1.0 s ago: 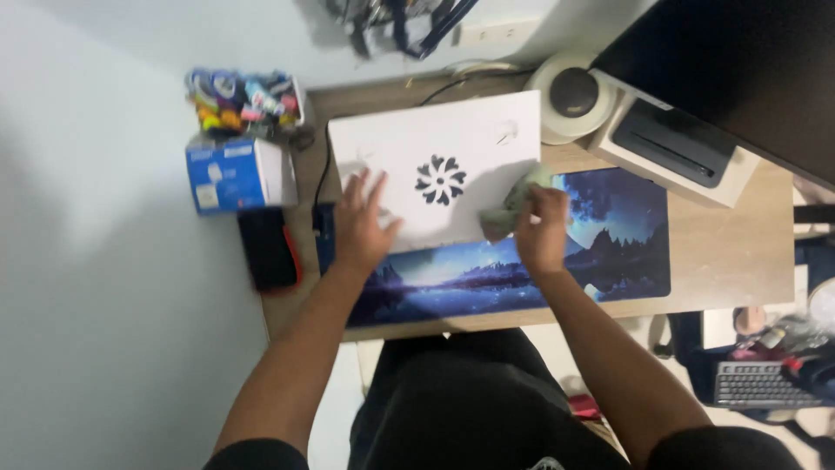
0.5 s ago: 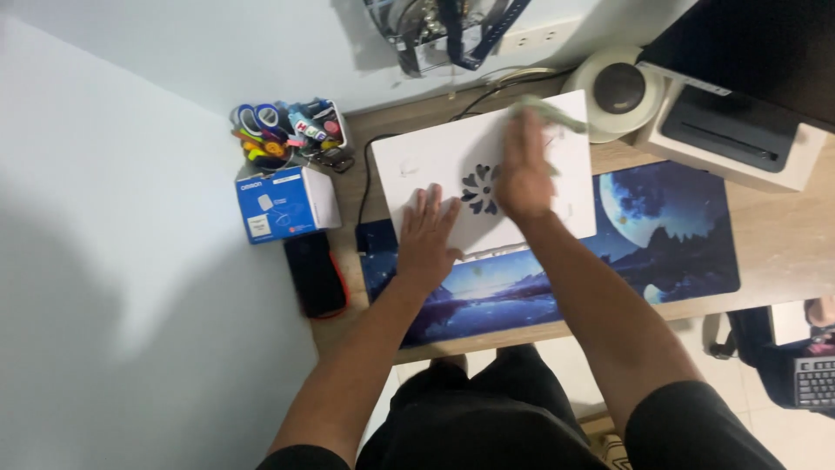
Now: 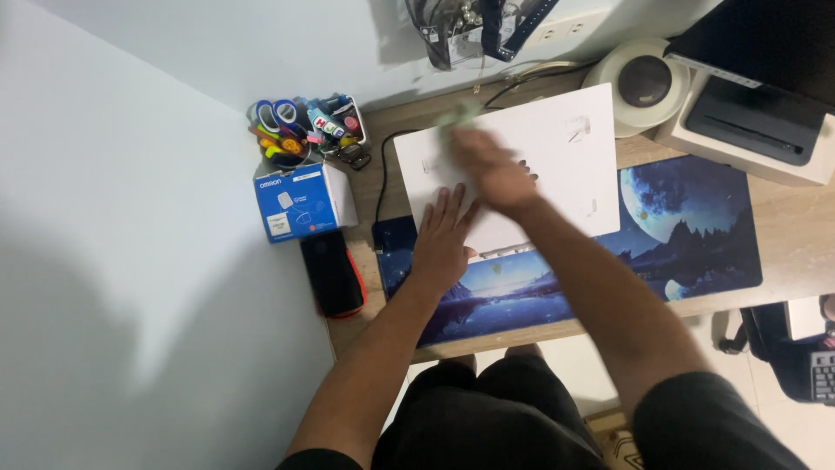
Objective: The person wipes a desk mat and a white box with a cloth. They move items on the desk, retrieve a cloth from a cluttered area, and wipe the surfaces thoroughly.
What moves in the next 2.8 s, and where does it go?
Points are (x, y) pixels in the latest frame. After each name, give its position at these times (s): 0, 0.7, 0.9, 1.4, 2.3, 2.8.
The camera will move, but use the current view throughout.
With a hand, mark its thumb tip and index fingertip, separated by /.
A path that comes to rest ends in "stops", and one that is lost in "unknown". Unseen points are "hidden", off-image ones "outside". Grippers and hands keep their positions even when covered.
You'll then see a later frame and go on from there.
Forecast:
green cleaning cloth: (457, 125) (596, 258) (628, 240) (609, 250) (585, 138) (598, 202)
left hand: (473, 249)/(479, 199) (479, 258)/(483, 204) (488, 252)/(485, 199) (502, 251)/(495, 187) (514, 240)/(500, 186) (510, 241)/(505, 186)
right hand: (472, 169)/(451, 148) (597, 272)/(613, 253) (635, 242)/(653, 230) (619, 228)/(601, 229) (584, 146)/(581, 128) (600, 232)/(594, 223)

